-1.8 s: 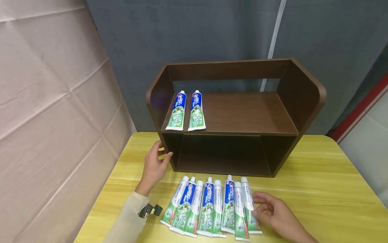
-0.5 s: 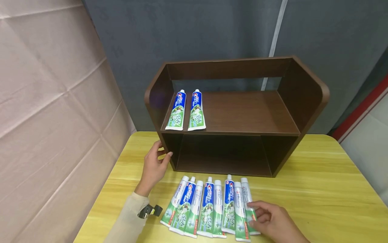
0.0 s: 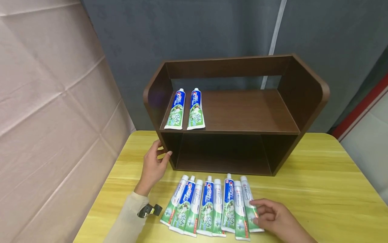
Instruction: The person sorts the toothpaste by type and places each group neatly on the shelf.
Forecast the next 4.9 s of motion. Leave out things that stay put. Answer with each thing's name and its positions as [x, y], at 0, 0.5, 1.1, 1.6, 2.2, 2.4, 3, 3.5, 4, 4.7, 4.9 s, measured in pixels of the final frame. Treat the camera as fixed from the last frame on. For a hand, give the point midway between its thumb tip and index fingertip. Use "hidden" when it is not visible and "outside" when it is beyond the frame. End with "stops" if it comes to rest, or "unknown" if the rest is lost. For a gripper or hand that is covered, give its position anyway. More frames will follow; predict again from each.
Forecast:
slim white and green toothpaste tube: [250, 204] [253, 199] [257, 191] [258, 185] [259, 178] [260, 175] [259, 168] [258, 164] [256, 160] stops
right hand: [253, 214] [257, 208] [263, 201] [263, 195] [265, 188] [265, 185] [263, 177] [262, 175] [261, 172] stops

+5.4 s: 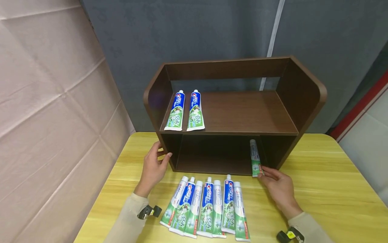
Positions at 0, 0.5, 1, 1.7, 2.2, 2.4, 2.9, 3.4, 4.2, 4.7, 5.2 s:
right hand: [261, 172] [263, 174] [265, 176] [266, 177] [259, 180] [256, 181] [250, 186] [245, 194] [238, 201] [237, 204] [238, 205]

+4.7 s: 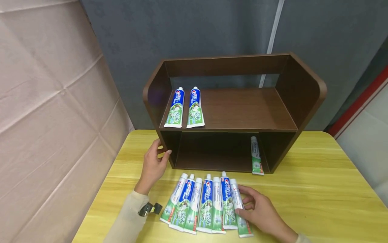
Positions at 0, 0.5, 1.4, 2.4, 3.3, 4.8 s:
slim white and green toothpaste tube: [239, 208] [239, 207] [239, 207] [238, 207] [239, 195] [241, 164]
right hand: [237, 201] [238, 202] [240, 218] [244, 222] [247, 211] [247, 177]

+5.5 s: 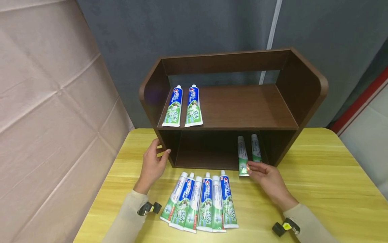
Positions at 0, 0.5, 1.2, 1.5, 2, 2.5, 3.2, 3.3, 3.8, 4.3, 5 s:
right hand: [249, 168] [247, 165] [243, 165] [243, 165] [244, 165] [244, 167] [243, 172] [243, 173] [237, 179] [229, 184] [224, 186]

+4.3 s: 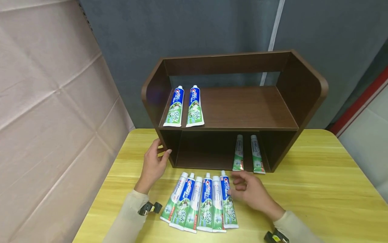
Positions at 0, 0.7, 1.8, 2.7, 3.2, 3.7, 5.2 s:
blue and green Crest toothpaste tube: [227, 200] [227, 200] [230, 203] [232, 205] [233, 205] [232, 205] [232, 182]
right hand: [229, 184] [224, 186] [224, 187] [226, 190] [227, 189] [227, 186] [228, 159]

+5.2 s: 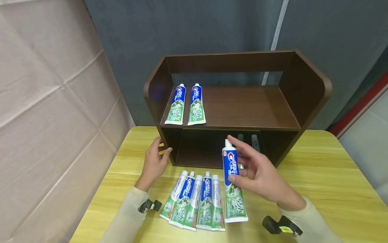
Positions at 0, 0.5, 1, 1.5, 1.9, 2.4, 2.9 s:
blue and green Crest toothpaste tube: [233, 181] [232, 162] [231, 140] [228, 118] [226, 105] [223, 94] [220, 96]
right hand: [229, 158] [230, 138] [230, 117] [225, 94] [224, 80] [222, 71] [218, 74]

